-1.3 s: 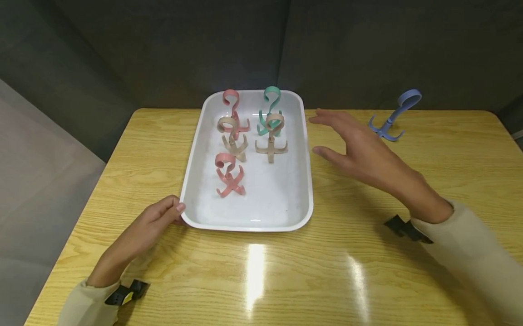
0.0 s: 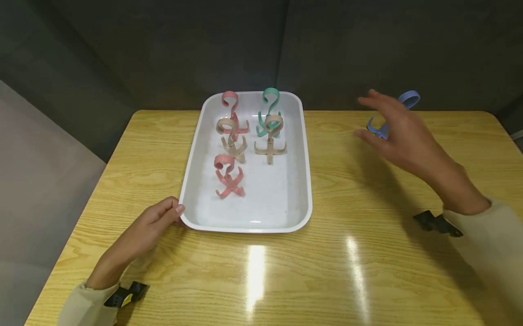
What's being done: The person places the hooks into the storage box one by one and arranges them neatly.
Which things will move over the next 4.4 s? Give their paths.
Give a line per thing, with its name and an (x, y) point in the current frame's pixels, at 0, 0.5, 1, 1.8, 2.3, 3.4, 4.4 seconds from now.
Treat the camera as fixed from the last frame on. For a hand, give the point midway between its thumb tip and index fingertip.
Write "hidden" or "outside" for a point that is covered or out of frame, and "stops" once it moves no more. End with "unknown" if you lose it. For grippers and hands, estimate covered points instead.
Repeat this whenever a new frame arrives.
right hand: (363, 118) (380, 113) (398, 104) (409, 101) (410, 100) (418, 98) (409, 100)

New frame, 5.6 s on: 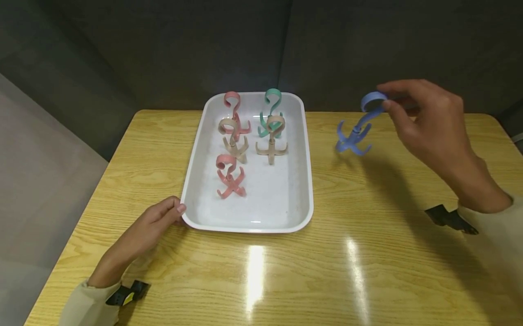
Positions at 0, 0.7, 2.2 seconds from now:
blue plastic hook: (360, 125) (344, 126) (291, 150)
right hand: (388, 97) (370, 99) (311, 127)

